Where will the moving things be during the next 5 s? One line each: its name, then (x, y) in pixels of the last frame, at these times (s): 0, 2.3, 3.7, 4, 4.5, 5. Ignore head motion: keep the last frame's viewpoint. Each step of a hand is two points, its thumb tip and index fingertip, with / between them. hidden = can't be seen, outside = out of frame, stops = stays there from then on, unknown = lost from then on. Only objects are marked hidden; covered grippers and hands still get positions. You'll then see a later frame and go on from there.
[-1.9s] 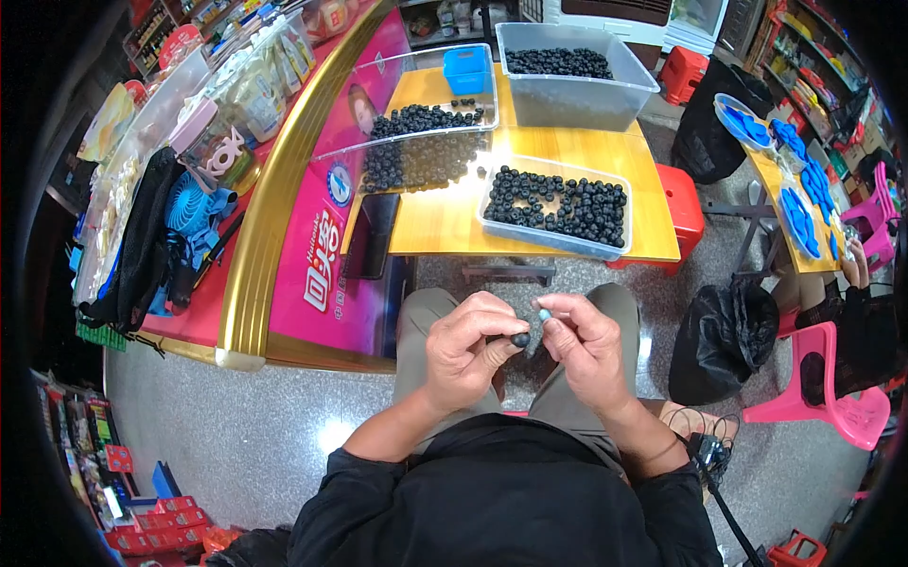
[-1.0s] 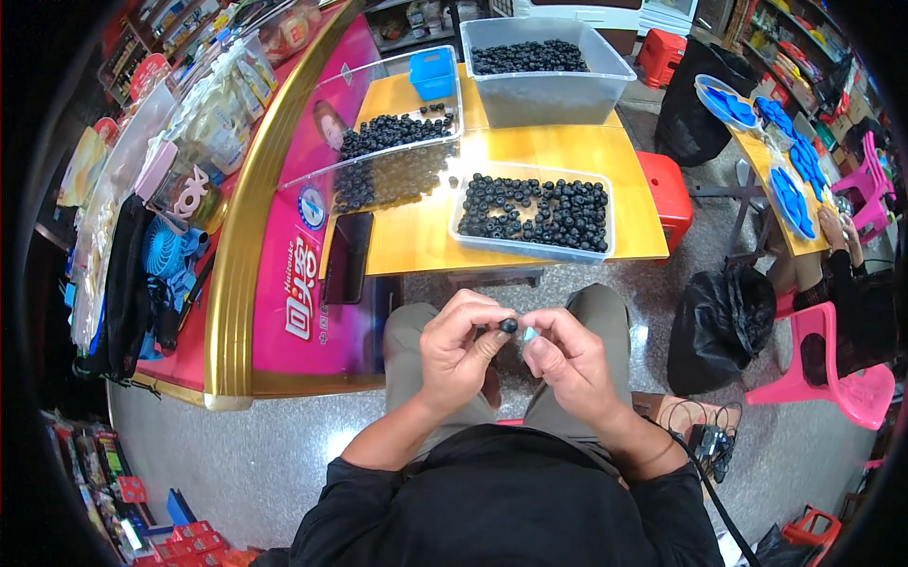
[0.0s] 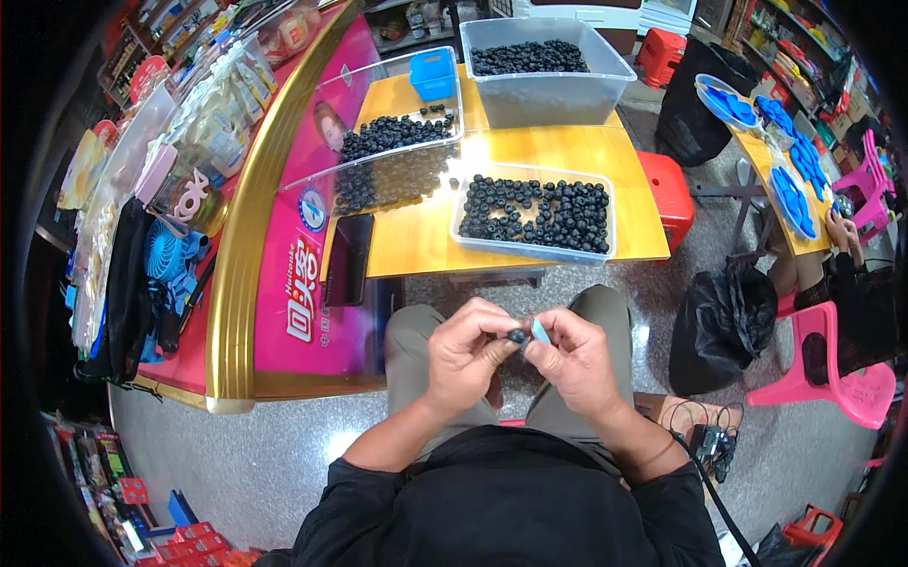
light blue craft knife: (539, 333) (561, 336) (531, 330) (519, 347) (513, 351) (521, 341)
small black plastic wheel: (518, 336) (523, 337) (497, 322) (498, 326) stops
left hand: (521, 344)/(519, 330) (521, 343)/(522, 323) (502, 333)/(496, 318) (499, 332)/(493, 318) (501, 339)/(495, 328) (505, 340)/(494, 327)
right hand: (529, 336)/(525, 333) (537, 346)/(540, 336) (532, 337)/(527, 338) (521, 352)/(514, 329) (519, 358)/(510, 329) (523, 349)/(511, 324)

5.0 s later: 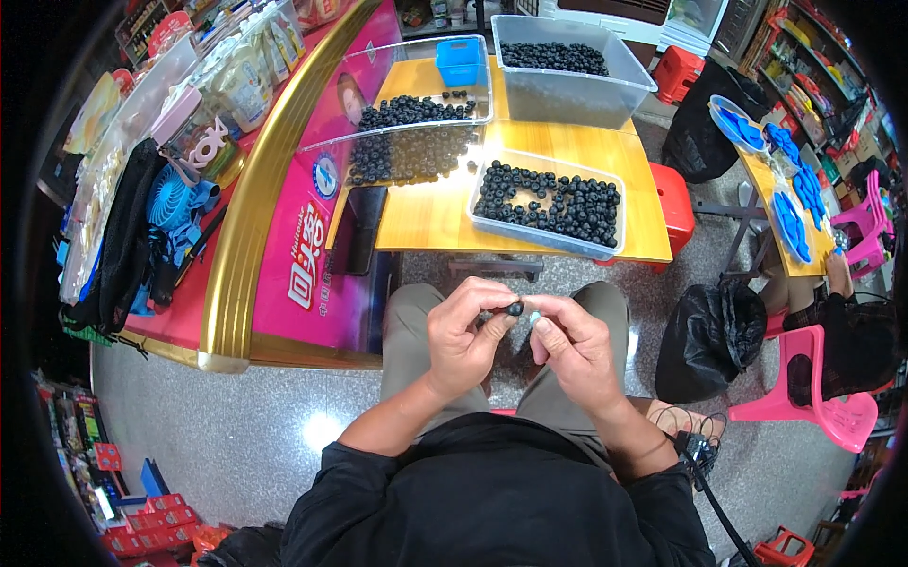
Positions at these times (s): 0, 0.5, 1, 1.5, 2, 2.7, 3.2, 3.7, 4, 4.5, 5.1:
light blue craft knife: (535, 319) (561, 304) (579, 284) (583, 284) (586, 287) (557, 326) (563, 318) (590, 303) (585, 299) (597, 296) (550, 332)
small black plastic wheel: hidden hidden hidden hidden (534, 251) (534, 333) (515, 316) hidden hidden hidden hidden
small black plastic wheel: hidden hidden hidden hidden hidden hidden hidden hidden hidden (558, 229) (527, 322)
left hand: (519, 317)/(511, 302) (518, 308)/(515, 297) (478, 147)/(489, 128) (533, 197)/(541, 194) (536, 237)/(540, 252) (533, 338)/(542, 319) (519, 320)/(524, 302) (440, 119)/(439, 101) (531, 198)/(538, 193) (552, 237)/(549, 223) (535, 337)/(539, 309)
right hand: (536, 327)/(526, 302) (540, 313)/(544, 303) (569, 287)/(568, 278) (573, 283)/(569, 276) (569, 291)/(572, 279) (532, 338)/(538, 310) (547, 318)/(538, 306) (581, 286)/(572, 279) (576, 284)/(569, 278) (585, 275)/(580, 274) (541, 315)/(537, 315)

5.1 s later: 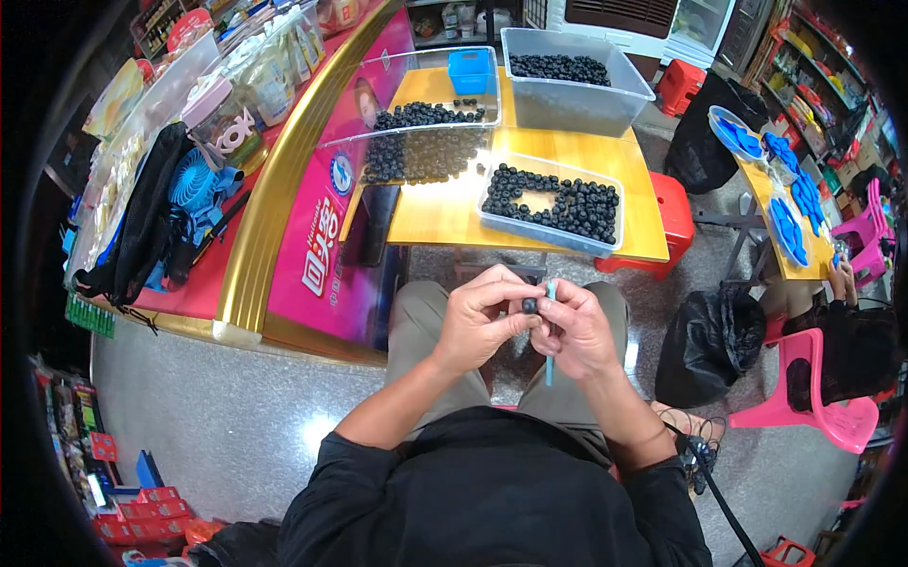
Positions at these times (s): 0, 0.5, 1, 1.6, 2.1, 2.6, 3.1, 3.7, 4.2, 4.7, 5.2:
light blue craft knife: (550, 315) (548, 317) (553, 311) (563, 311) (583, 281) (402, 37) (546, 299) (547, 335) (549, 334) (545, 329) (556, 320)
small black plastic wheel: (529, 305) (523, 316) (514, 295) hidden hidden hidden hidden hidden hidden hidden hidden
left hand: (537, 319)/(540, 292) (525, 321)/(531, 297) (517, 302)/(513, 289) (454, 162)/(441, 132) (528, 337)/(534, 313) (533, 389)/(541, 380) (515, 375)/(525, 361) (502, 383)/(501, 374) (502, 384)/(502, 376) (504, 388)/(500, 384) (498, 366)/(499, 354)
right hand: (542, 298)/(539, 299) (526, 313)/(531, 311) (538, 305)/(531, 300) (552, 294)/(548, 290) (585, 246)/(572, 243) (328, 127)/(344, 124) (531, 309)/(527, 298) (533, 324)/(526, 327) (533, 324)/(529, 328) (530, 321)/(532, 326) (539, 310)/(538, 310)

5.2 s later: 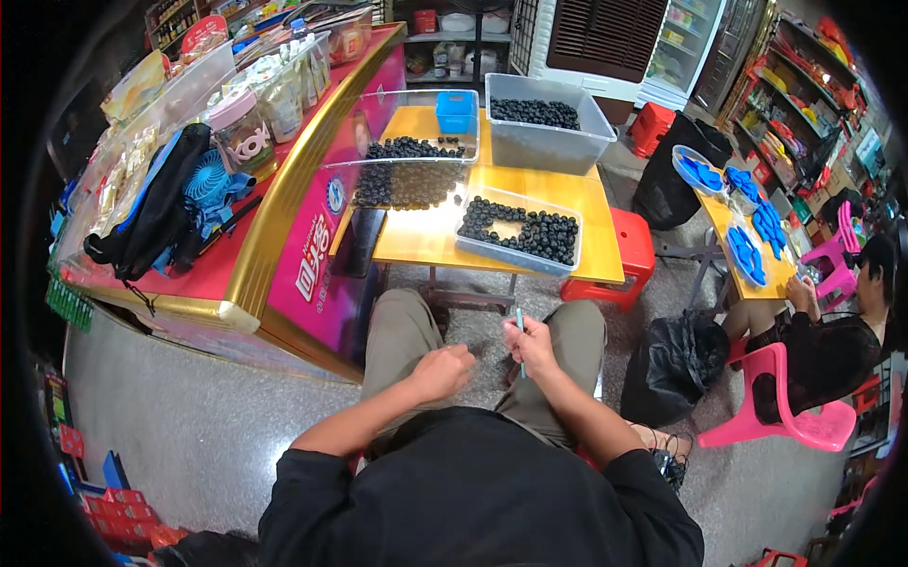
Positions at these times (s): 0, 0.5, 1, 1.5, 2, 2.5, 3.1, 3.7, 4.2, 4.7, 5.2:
light blue craft knife: (521, 336) (559, 232) (564, 195) (546, 212) (545, 210) (545, 211) (547, 209) (547, 213) (552, 210) stops
left hand: (468, 376)/(469, 365) (482, 234)/(481, 230) (497, 235)/(493, 238) (524, 224)/(520, 211) (530, 219)/(531, 203) (532, 221)/(532, 201) (524, 223)/(527, 206) (529, 226)/(528, 214) (525, 218)/(526, 208) (522, 223)/(525, 212) (514, 211)/(516, 208)
right hand: (506, 326)/(504, 327) (545, 222)/(540, 224) (554, 188)/(546, 187) (534, 208)/(531, 212) (535, 205)/(534, 208) (540, 208)/(535, 206) (533, 211)/(529, 210) (533, 218)/(529, 215) (534, 217)/(534, 209) (527, 215)/(529, 211) (546, 202)/(534, 205)

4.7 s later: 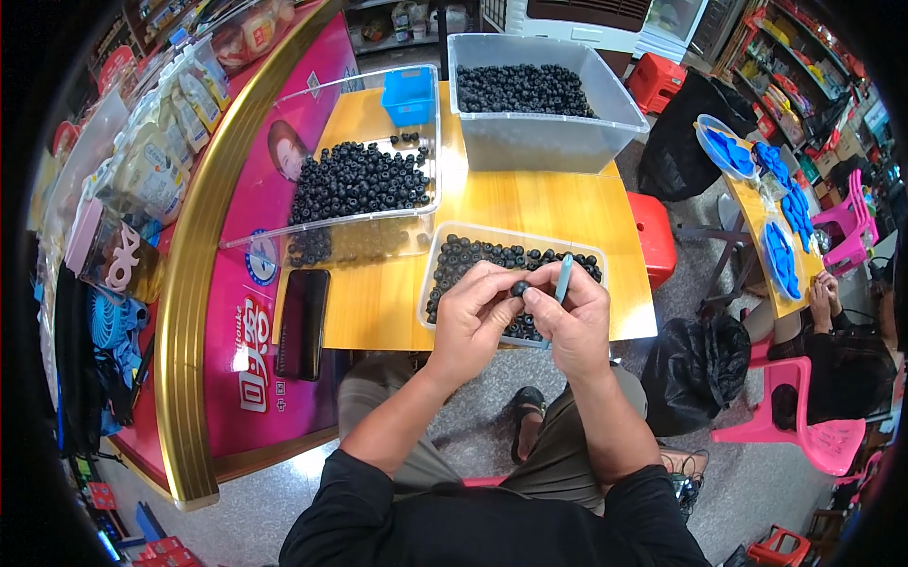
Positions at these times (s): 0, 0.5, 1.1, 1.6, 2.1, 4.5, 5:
light blue craft knife: (562, 286) (568, 285) (554, 308) (545, 307) (533, 315) stops
small black plastic wheel: (519, 289) (505, 287) (497, 293) (503, 297) (500, 297) (491, 336) (504, 331)
left hand: (521, 299)/(524, 281) (508, 291)/(510, 282) (497, 296)/(506, 288) (501, 299)/(510, 291) (497, 298)/(505, 295) (487, 337)/(504, 333) (494, 332)/(508, 325)
right hand: (529, 293)/(531, 284) (561, 280)/(540, 280) (549, 302)/(537, 300) (533, 309)/(532, 312) (526, 327)/(526, 311) (525, 337)/(517, 295) (511, 334)/(510, 306)

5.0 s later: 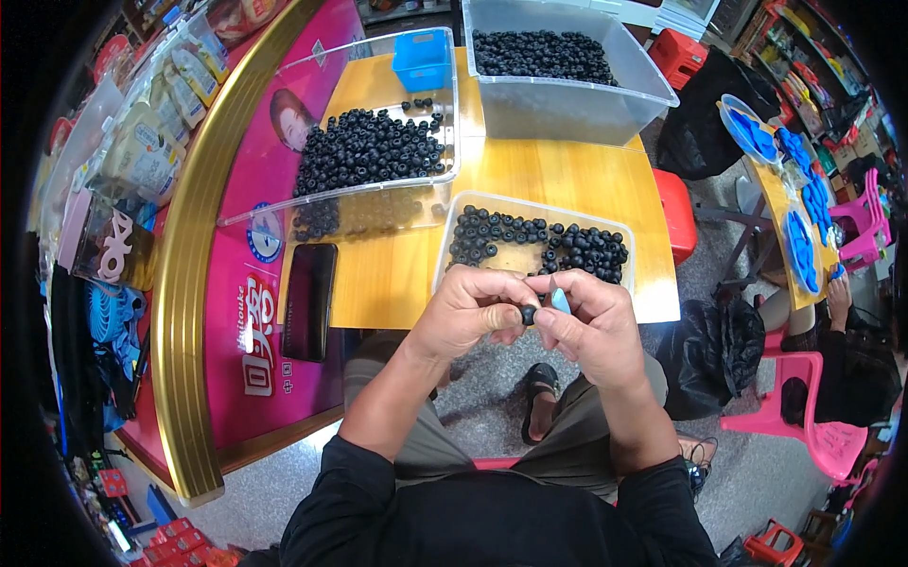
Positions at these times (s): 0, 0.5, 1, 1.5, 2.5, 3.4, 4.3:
light blue craft knife: (560, 302) (621, 307) (602, 328) (627, 348) (555, 337) (546, 326) (568, 336)
small black plastic wheel: (528, 315) (417, 164) hidden hidden hidden hidden hidden
left hand: (517, 316)/(532, 307) (409, 178)/(404, 158) (492, 248)/(498, 240) (495, 244)/(496, 234) (531, 319)/(536, 302) (527, 317)/(534, 298) (532, 330)/(539, 311)
right hand: (535, 318)/(534, 286) (612, 284)/(600, 263) (592, 338)/(582, 318) (614, 355)/(606, 344) (561, 348)/(561, 317) (551, 341)/(547, 312) (551, 326)/(551, 337)

